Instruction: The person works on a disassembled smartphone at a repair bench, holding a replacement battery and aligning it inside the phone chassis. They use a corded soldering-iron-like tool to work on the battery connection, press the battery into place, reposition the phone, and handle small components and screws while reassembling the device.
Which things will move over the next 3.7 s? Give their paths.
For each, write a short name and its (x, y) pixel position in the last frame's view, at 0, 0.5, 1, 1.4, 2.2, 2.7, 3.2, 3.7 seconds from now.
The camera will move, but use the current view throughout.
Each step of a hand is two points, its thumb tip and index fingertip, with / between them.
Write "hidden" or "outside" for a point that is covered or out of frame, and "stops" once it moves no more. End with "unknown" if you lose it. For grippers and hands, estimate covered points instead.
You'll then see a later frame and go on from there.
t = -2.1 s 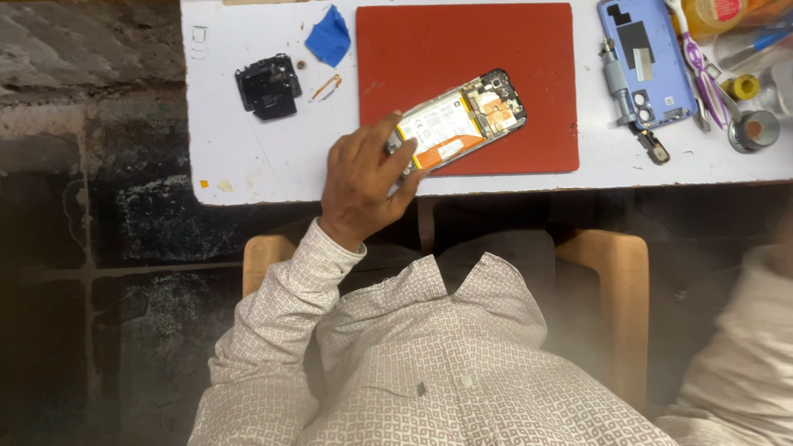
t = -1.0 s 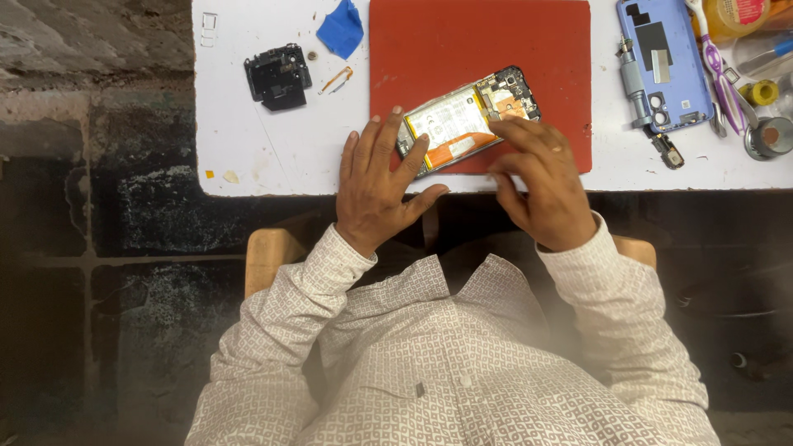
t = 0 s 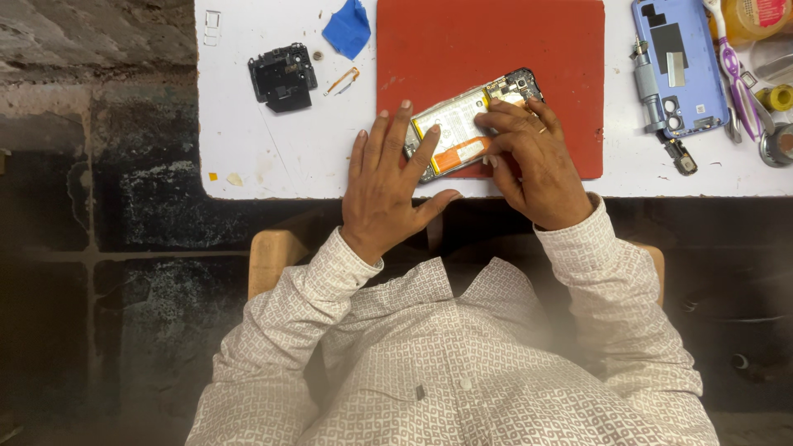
left hand: (457, 193)/(433, 129) (456, 196)/(440, 141) (457, 192)/(442, 138) (457, 193)/(441, 140) (456, 192)/(442, 137) (456, 193)/(419, 145) (454, 193)/(437, 141) (454, 193)/(434, 145)
right hand: (495, 157)/(491, 150) (491, 156)/(490, 149) (461, 133)/(468, 128) (460, 129)/(467, 130) (481, 153)/(447, 133) (480, 161)/(452, 137) (479, 159)/(452, 132) (462, 175)/(453, 132)

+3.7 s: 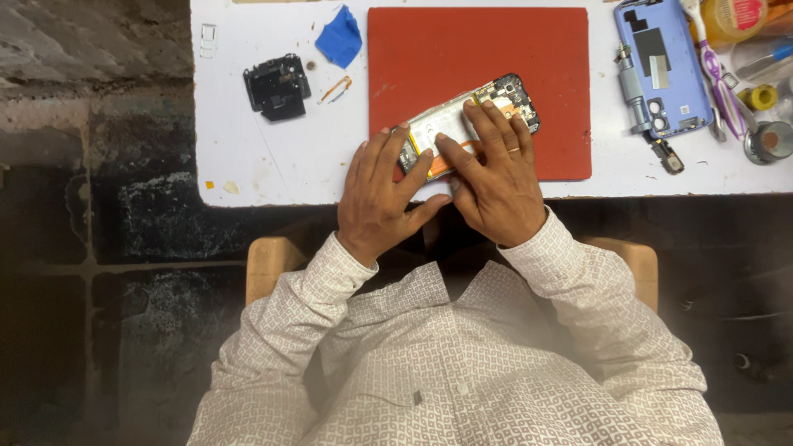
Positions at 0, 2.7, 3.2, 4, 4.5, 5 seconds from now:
opened smartphone chassis with battery: (467, 128) (433, 131) (449, 133) (455, 130) stops
left hand: (449, 197)/(427, 150) (414, 191)/(394, 148) (431, 195)/(405, 152) (446, 198)/(423, 149) stops

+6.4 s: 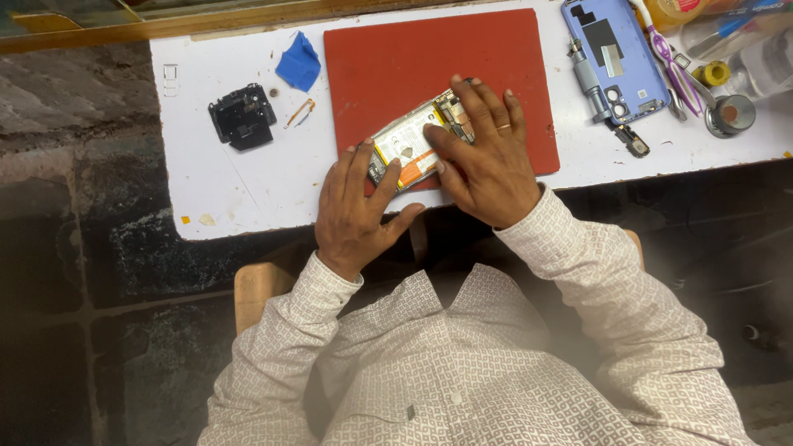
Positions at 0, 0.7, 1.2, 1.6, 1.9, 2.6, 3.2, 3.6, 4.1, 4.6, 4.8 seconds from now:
opened smartphone chassis with battery: (431, 135) (430, 135) (431, 135) (430, 135) (427, 129) (436, 117) (444, 123) (445, 125) (437, 135) (427, 139) (426, 138)
left hand: (423, 204)/(395, 159) (423, 205)/(395, 159) (423, 203)/(376, 145) (404, 194)/(356, 137) (413, 211)/(374, 167) (551, 257)/(526, 189) (486, 239)/(478, 207) (412, 186)/(386, 92) (397, 184)/(373, 99) (383, 189)/(361, 106) (381, 189)/(359, 106)
right hand: (439, 163)/(434, 127) (421, 190)/(435, 114) (445, 176)/(461, 116) (449, 210)/(477, 158) (462, 167)/(499, 106) (443, 67)/(456, 26) (502, 123)/(520, 36) (489, 155)/(501, 68) (481, 168)/(501, 74) (472, 160)/(489, 94) (500, 135)/(508, 109)

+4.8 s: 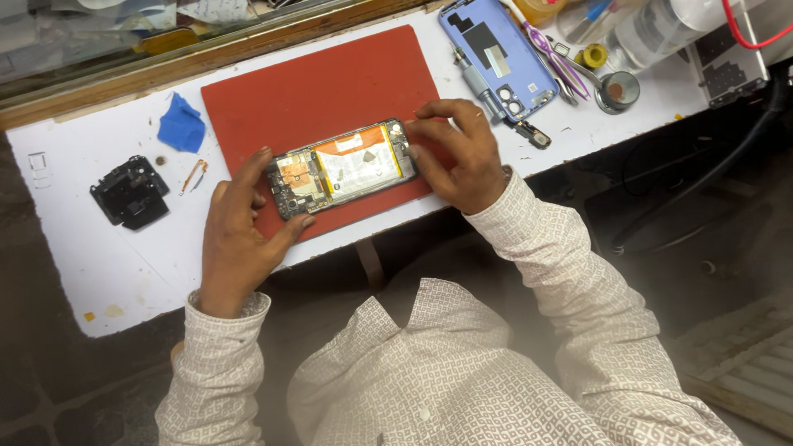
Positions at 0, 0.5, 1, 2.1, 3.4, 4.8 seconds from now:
small black speaker module: (530, 133) (530, 133) (518, 135) (433, 134) (415, 143) (402, 147)
right hand: (414, 149)/(415, 124) (545, 143)/(568, 129) (530, 146)/(539, 130) (445, 151)/(444, 132) (425, 177)/(426, 154) (420, 179)/(417, 87)

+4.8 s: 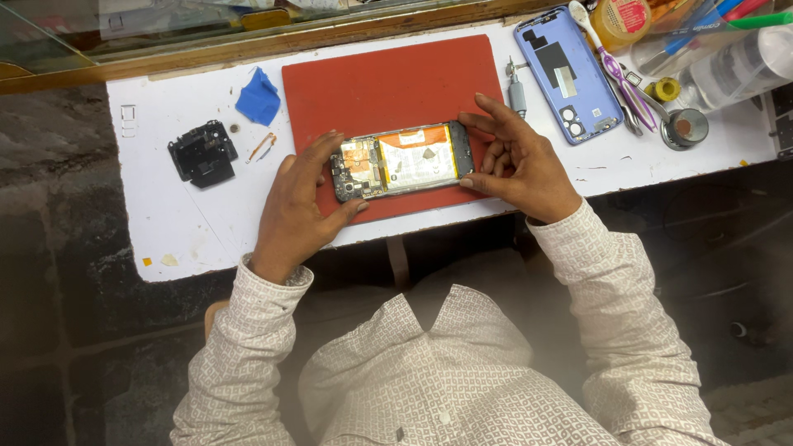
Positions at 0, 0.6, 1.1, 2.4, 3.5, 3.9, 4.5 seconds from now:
small black speaker module: (461, 150) (462, 152) (462, 151) (462, 151) (462, 144) (456, 143) (444, 146)
left hand: (365, 208)/(339, 136) (365, 207)/(338, 135) (365, 208)/(339, 136) (366, 207)/(340, 136) (366, 210)/(336, 134) (368, 198)/(335, 125) (449, 121)/(446, 122)
right hand: (465, 187)/(478, 97) (463, 181)/(455, 121) (462, 178)/(457, 119) (467, 179)/(456, 136) (456, 176)/(467, 122) (447, 174)/(463, 112) (437, 174)/(460, 103)

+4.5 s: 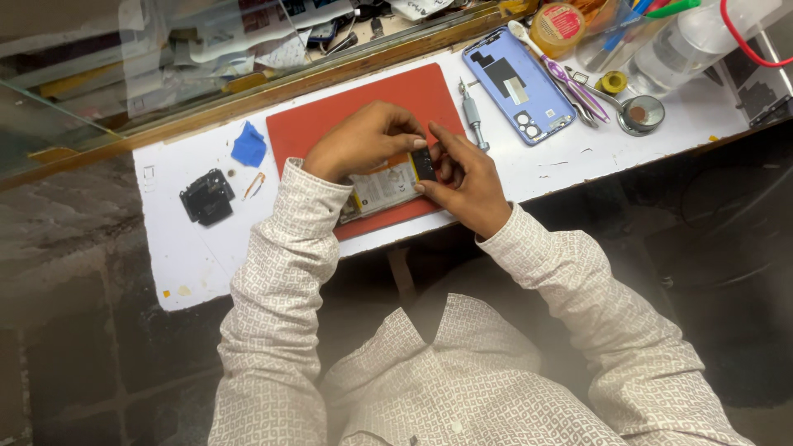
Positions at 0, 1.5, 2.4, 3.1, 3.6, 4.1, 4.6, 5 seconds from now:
small black speaker module: (423, 164) (420, 157) (422, 154) (423, 156) (433, 143) (428, 151) stops
left hand: (423, 141)/(422, 142) (414, 144)/(417, 127) (409, 148)/(410, 126) (409, 145)/(407, 131) (408, 121)/(414, 119) (404, 123)/(414, 116) (410, 125)/(417, 120) (409, 122)/(418, 121)
right hand: (420, 190)/(429, 124) (434, 170)/(429, 156) (427, 184)/(440, 160) (432, 180)/(443, 163) (452, 165)/(451, 139) (442, 181)/(447, 158) (434, 185)/(438, 164) (435, 186)/(438, 165)

